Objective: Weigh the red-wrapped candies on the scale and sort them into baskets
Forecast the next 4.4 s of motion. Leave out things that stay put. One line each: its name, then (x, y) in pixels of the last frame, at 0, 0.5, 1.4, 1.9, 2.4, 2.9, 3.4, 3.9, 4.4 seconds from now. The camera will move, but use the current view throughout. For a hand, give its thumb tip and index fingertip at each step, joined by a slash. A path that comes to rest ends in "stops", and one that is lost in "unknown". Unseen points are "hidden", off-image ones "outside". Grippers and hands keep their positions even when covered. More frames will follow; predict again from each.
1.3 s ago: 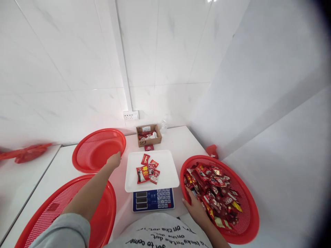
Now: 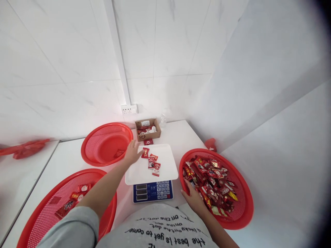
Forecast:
handful of small red candy packets: (153, 161) (157, 165) (120, 144) (116, 148) stops
white and green candy packet: hidden hidden hidden hidden hidden hidden (194, 172) (163, 175) (147, 168)
small red and white candy packet: hidden hidden hidden hidden hidden hidden (203, 172) (174, 171) (172, 172)
left hand: (143, 149)/(140, 143) (164, 173)/(162, 164) (127, 140)/(123, 140) (113, 179)/(108, 170) unknown
right hand: (183, 189)/(184, 179) (183, 189)/(183, 178) (183, 190)/(184, 179) (183, 189)/(183, 178) (188, 184)/(189, 176) (194, 182)/(193, 173) (198, 170)/(199, 164) (171, 174)/(169, 168) (170, 174)/(169, 168)

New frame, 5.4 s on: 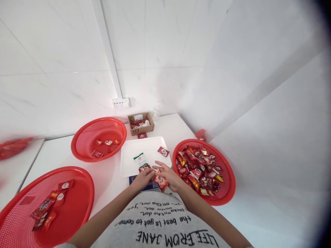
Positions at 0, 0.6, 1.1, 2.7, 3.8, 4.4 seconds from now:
orange-red candy packet: (161, 181) (165, 176) (160, 183) (156, 175) stops
left hand: (156, 172)/(157, 174) (147, 172)/(147, 172) (157, 177)/(155, 184) (151, 171)/(152, 175) (152, 173)/(152, 177) (152, 174)/(152, 178)
right hand: (158, 175)/(155, 162) (163, 173)/(162, 160) (156, 180)/(154, 163) unknown

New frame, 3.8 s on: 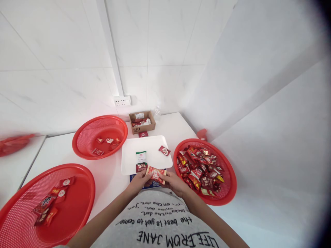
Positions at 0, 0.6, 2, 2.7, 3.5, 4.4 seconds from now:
small red and white candy packet: (164, 150) (164, 150) (164, 150) (164, 150) (157, 149) (154, 150)
dark red candy packet: (141, 167) (141, 167) (141, 167) (144, 164) (144, 159) (145, 158)
orange-red candy packet: (156, 175) (156, 175) (159, 168) (157, 162) (155, 156) (154, 160)
left hand: (153, 172)/(153, 176) (153, 173)/(153, 177) (144, 175)/(146, 171) (146, 179)/(149, 171) (147, 174)/(149, 166) (148, 168)/(151, 162)
right hand: (159, 175)/(157, 175) (158, 175)/(157, 175) (160, 170)/(159, 169) (163, 163)/(162, 154) (158, 157)/(154, 150) (159, 158)/(153, 152)

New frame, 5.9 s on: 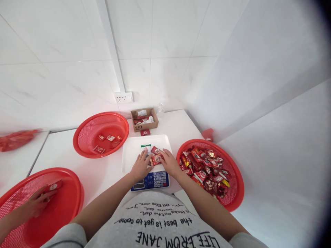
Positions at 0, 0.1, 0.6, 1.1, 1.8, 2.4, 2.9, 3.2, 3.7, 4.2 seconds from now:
left hand: (152, 166)/(152, 155) (150, 166)/(149, 156) (146, 167)/(149, 160) (143, 165)/(148, 162) (141, 163)/(145, 160) (144, 164)/(146, 158) (151, 168)/(153, 158) (156, 166)/(158, 156) stops
right hand: (162, 159)/(159, 151) (167, 158)/(165, 151) (186, 172)/(189, 164) (186, 176)/(186, 167) stops

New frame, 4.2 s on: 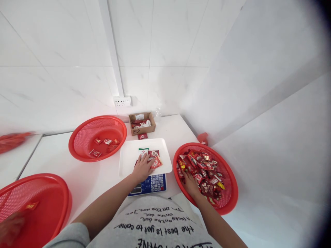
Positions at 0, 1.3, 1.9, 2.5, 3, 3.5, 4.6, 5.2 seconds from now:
left hand: (154, 168)/(155, 159) (154, 169)/(153, 160) (151, 168)/(154, 165) (151, 167)/(153, 163) (151, 166)/(152, 161) (154, 167)/(155, 156) (158, 179)/(158, 169) (152, 169)/(156, 170)
right hand: (184, 181)/(183, 171) (184, 181)/(183, 171) (184, 181)/(183, 172) (184, 181)/(183, 172) (184, 181)/(182, 171) (184, 180)/(182, 171) (178, 171)/(175, 167) (161, 175)/(158, 166)

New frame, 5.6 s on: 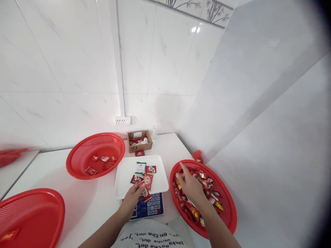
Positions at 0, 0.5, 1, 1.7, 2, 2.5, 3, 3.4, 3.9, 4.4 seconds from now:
slim red candy packet: (145, 192) (145, 192) (145, 193) (147, 196) (146, 196) (153, 204) (153, 198) stops
left hand: (146, 183)/(149, 184) (147, 184)/(150, 185) (147, 185)/(150, 187) (150, 189)/(151, 189) (152, 194)/(152, 191) (157, 209)/(156, 213) (154, 196)/(152, 205) (154, 195)/(151, 208) (154, 194)/(151, 207) (154, 194)/(157, 210)
right hand: (178, 176)/(179, 168) (174, 188)/(174, 190) (167, 196)/(166, 195) (165, 195)/(163, 187) (166, 197)/(164, 190) (155, 202)/(156, 206) (156, 193)/(161, 201) (154, 193)/(159, 204) (155, 192)/(159, 205) (154, 194)/(155, 210)

